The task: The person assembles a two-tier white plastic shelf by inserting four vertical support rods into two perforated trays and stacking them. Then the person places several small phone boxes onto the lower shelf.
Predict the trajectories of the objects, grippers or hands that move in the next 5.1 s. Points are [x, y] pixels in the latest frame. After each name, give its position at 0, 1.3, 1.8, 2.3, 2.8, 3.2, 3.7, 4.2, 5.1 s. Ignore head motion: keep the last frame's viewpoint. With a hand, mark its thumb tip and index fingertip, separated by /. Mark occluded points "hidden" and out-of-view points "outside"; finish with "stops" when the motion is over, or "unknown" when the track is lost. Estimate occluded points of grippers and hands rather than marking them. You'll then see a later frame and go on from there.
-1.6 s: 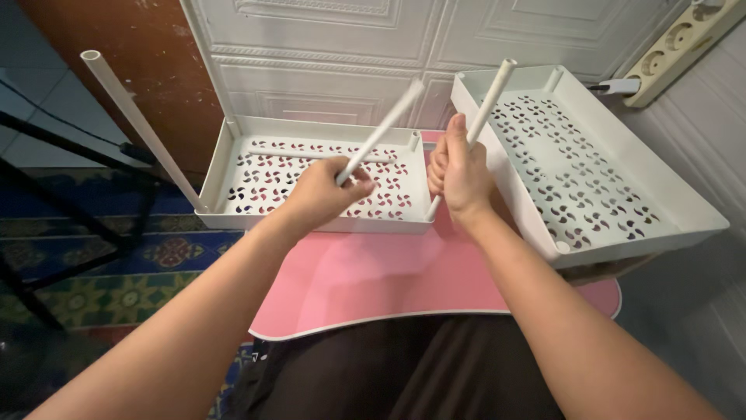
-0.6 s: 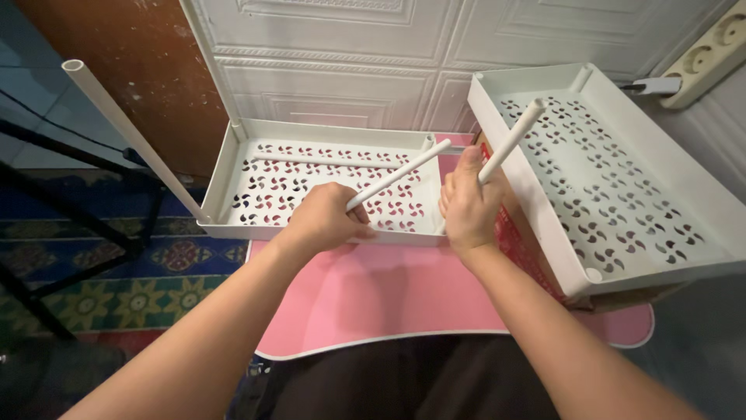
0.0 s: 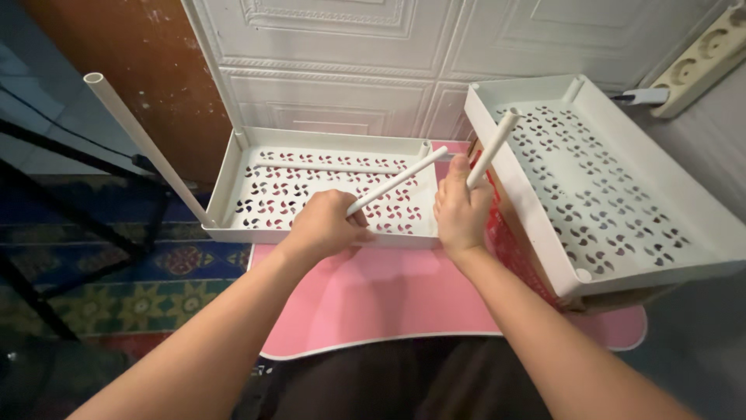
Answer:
white perforated plastic tray: [326, 190] [314, 202] [314, 202] [314, 202] [314, 202] [314, 202] [310, 216] [305, 223] [306, 215]
white plastic support rod: [152, 152] [152, 152] [152, 152] [152, 152] [152, 152] [152, 152] [77, 186] [73, 199] [158, 205]
white plastic support rod: [212, 64] [212, 64] [212, 64] [212, 64] [212, 64] [212, 64] [164, 62] [166, 70] [188, 68]
white plastic support rod: [476, 175] [485, 184] [480, 187] [485, 188] [466, 187] [466, 187] [468, 218] [466, 225] [471, 224]
white plastic support rod: [394, 182] [501, 74] [497, 82] [515, 55] [447, 61] [466, 127] [478, 114] [482, 116] [467, 94]
left hand: [369, 239]/[357, 232] [507, 144]/[515, 157] [507, 149]/[517, 154] [512, 148]/[520, 159] [421, 121]/[436, 138] [419, 176]/[426, 164] [341, 286]/[345, 275] [351, 296]/[341, 285] [439, 176]/[426, 153]
right hand: [464, 158]/[461, 203] [495, 163]/[454, 151] [480, 163]/[455, 150] [477, 161]/[459, 147] [506, 149]/[445, 174] [438, 125]/[419, 146] [473, 94]/[452, 121] [471, 102]/[459, 127] [448, 86]/[443, 124]

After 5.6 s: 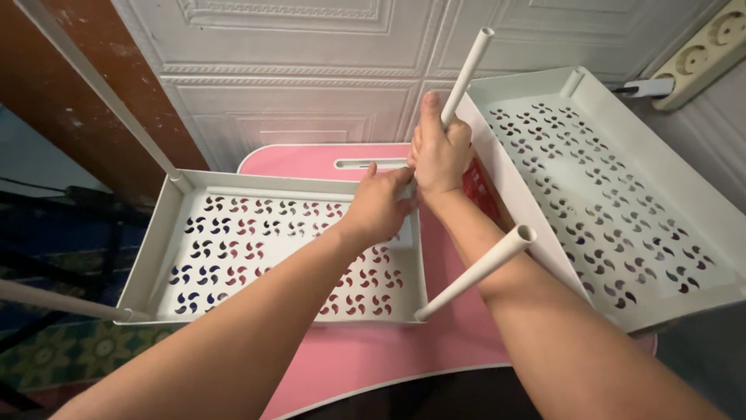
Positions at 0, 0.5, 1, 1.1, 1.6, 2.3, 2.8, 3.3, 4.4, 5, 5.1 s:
white perforated plastic tray: [280, 247] [283, 246] [285, 248] [286, 250] [277, 264] [277, 264] [277, 264] [305, 252] [313, 247] [314, 262] [312, 259]
white plastic support rod: [52, 301] [52, 301] [52, 301] [52, 301] [52, 301] [52, 301] outside [35, 270] [34, 271] [24, 284] [27, 277]
white plastic support rod: [99, 87] [99, 87] [99, 87] [99, 87] [99, 87] [99, 87] [99, 87] [124, 89] [100, 72] [92, 95] [84, 96]
white plastic support rod: [472, 275] [472, 275] [472, 275] [472, 275] [472, 275] [472, 275] [480, 259] [501, 216] [534, 229] [547, 245] [545, 245]
white plastic support rod: [449, 107] [446, 115] [445, 119] [445, 121] [436, 121] [441, 146] [441, 146] [448, 115] [469, 99] [481, 112] [481, 105]
left hand: [415, 202]/[417, 176] [410, 228]/[405, 172] [408, 238]/[403, 175] [403, 243]/[404, 179] [354, 210]/[349, 163] [116, 245]/[108, 232] [1, 241]/outside [43, 182]/[98, 257] [82, 220]/[132, 260] [1, 211]/[115, 261] outside/[115, 253]
right hand: [433, 95]/[432, 141] [430, 100]/[426, 137] [428, 103]/[425, 140] [429, 107]/[427, 144] [403, 140]/[412, 141] [470, 204]/[405, 223] [542, 234]/[439, 269] [497, 168]/[484, 226] [512, 179]/[483, 225] [526, 204]/[504, 223] [522, 205]/[503, 223]

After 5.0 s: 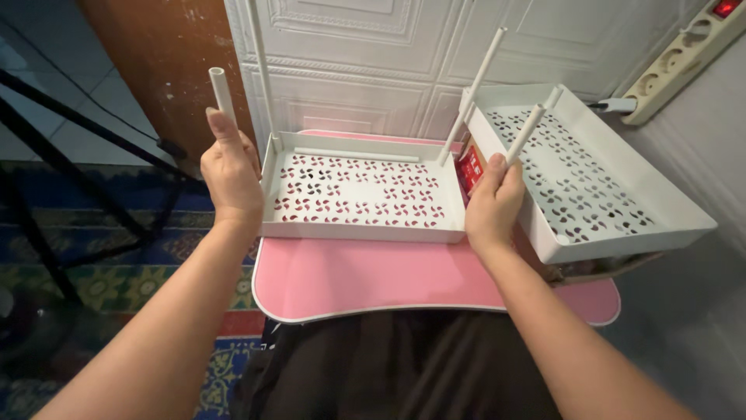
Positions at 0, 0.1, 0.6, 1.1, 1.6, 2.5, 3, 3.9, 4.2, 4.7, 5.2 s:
white perforated plastic tray: [359, 190] [358, 188] [363, 186] [376, 194] stops
white perforated plastic tray: [569, 173] [569, 173] [569, 173] [569, 173] [551, 164] [517, 81] [402, 50] [406, 55] [410, 56] [405, 53] [407, 48]
white plastic support rod: [235, 146] [236, 143] [242, 143] [251, 140] [251, 140] [251, 140] [251, 146] [252, 155] [260, 155] [261, 154] [255, 152]
white plastic support rod: [262, 64] [261, 64] [274, 62] [312, 97] stops
white plastic support rod: [507, 166] [506, 164] [507, 157] [546, 192] stops
white plastic support rod: [472, 96] [472, 92] [473, 92] [467, 150] stops
left hand: [215, 117]/[244, 168] [213, 113]/[244, 164] [221, 118]/[256, 165] [364, 188]/[318, 174] [530, 164]/[500, 130] [415, 40]/[404, 51] [237, 5]/[229, 17] [238, 67]/[231, 40] [253, 78]/[244, 47] [254, 86]/[243, 57] [247, 89]/[228, 55]
right hand: [500, 155]/[487, 173] [497, 156]/[486, 173] [490, 153]/[481, 165] [537, 157]/[543, 141] [635, 200]/[677, 222] [695, 124]/[660, 111] [590, 40]/[548, 28] [575, 28]/[531, 22] [581, 25]/[538, 17] [583, 23]/[545, 19] [584, 27]/[548, 17]

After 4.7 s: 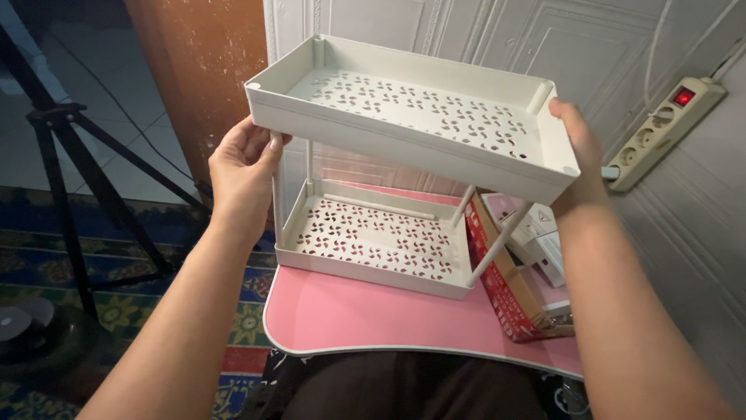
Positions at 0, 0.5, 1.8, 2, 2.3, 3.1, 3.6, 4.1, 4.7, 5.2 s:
white plastic support rod: [499, 241] [499, 241] [499, 241] [499, 241] [499, 241] [518, 235] [518, 239] [517, 242] [511, 241] [508, 242]
left hand: [278, 138]/[273, 114] [273, 140]/[261, 112] [335, 133]/[298, 137] [431, 178]/[409, 170] [511, 206]/[501, 191] [530, 205]/[528, 192] [540, 200]/[537, 190] [542, 200]/[539, 194] [539, 204]/[536, 201] [538, 201]/[534, 197]
right hand: [557, 103]/[529, 98] [560, 107]/[531, 96] [549, 100]/[523, 103] [548, 98]/[519, 102] [549, 96]/[520, 105] [546, 101]/[521, 109] [547, 97]/[514, 104] [550, 129]/[527, 110] [547, 134]/[526, 112] [545, 136]/[526, 116]

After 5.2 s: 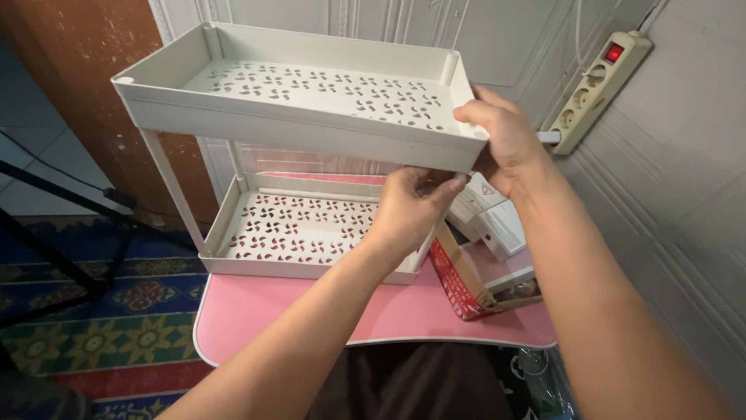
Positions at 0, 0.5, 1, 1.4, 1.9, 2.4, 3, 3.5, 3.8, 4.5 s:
white perforated plastic tray: [312, 229] [312, 229] [307, 234] [305, 236] [307, 239] [300, 253] [288, 279] [287, 283] [280, 283] [254, 286]
white perforated plastic tray: [312, 96] [314, 101] [311, 98] [309, 103] [310, 109] [300, 111] [273, 142] [276, 145] [265, 137] [227, 129]
white plastic support rod: [175, 189] [175, 189] [181, 214] [186, 218] [167, 200] [147, 180] [124, 173] [152, 123] hidden hidden
white plastic support rod: [234, 159] [230, 157] [226, 155] [230, 163] [232, 164] hidden hidden hidden hidden [394, 150]
white plastic support rod: [437, 226] [436, 223] [425, 235] [420, 239] [422, 249] [406, 257] [316, 308] [241, 324] [202, 328] hidden
white plastic support rod: [398, 185] [398, 185] [393, 188] [390, 189] [395, 199] [401, 215] [398, 227] [392, 261] [381, 272] [221, 318]
left hand: [462, 181]/[460, 176] [228, 126]/[236, 171] [113, 67]/[162, 108] [122, 82]/[151, 112] [99, 95]/[154, 99] [221, 129]/[173, 137] [227, 155]/[213, 143] [176, 152]/[210, 139] [118, 155]/[199, 142] [2, 181]/[64, 136]
right hand: [462, 110]/[444, 89] [465, 93]/[446, 100] [483, 109]/[452, 121] [488, 113]/[457, 136] [492, 121]/[456, 127] [498, 133]/[458, 139] [449, 88]/[401, 136] [428, 92]/[350, 129] [386, 121]/[341, 115] [229, 143]/[253, 118]

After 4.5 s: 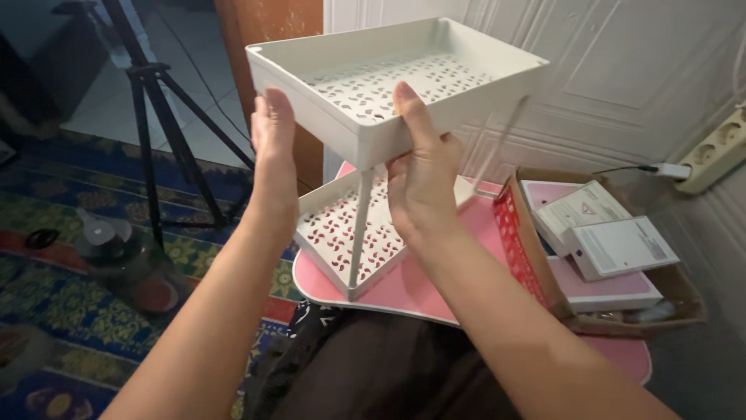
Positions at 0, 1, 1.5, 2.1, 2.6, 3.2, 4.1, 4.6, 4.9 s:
white perforated plastic tray: [371, 224] [376, 202] [409, 193] [413, 187] stops
white perforated plastic tray: [396, 87] [383, 82] [434, 69] [437, 55] [444, 53] [442, 56] [442, 56] [437, 61] [457, 66]
white plastic support rod: hidden [429, 140] [498, 155] hidden hidden hidden hidden hidden hidden
white plastic support rod: [501, 142] [500, 158] [535, 185] [536, 184] [535, 178] [531, 185] [542, 174] stops
white plastic support rod: hidden hidden [358, 119] [371, 111] [371, 111] [371, 111] [371, 111] [371, 111] hidden
white plastic support rod: [360, 228] [287, 168] [315, 104] [341, 126] stops
left hand: [272, 94]/[281, 81] [271, 133]/[295, 133] [347, 92]/[293, 91] [527, 135]/[558, 80] [538, 123]/[571, 86] [541, 129]/[567, 89] [534, 132]/[566, 94] [530, 147]/[572, 91] [411, 123]/[390, 76]
right hand: [405, 94]/[410, 85] [520, 121]/[519, 121] [558, 143]/[542, 150] [556, 142]/[536, 149] [547, 140]/[527, 143] [548, 138]/[531, 133] [604, 104]/[551, 108] [598, 98]/[545, 114] [544, 134]/[604, 120]

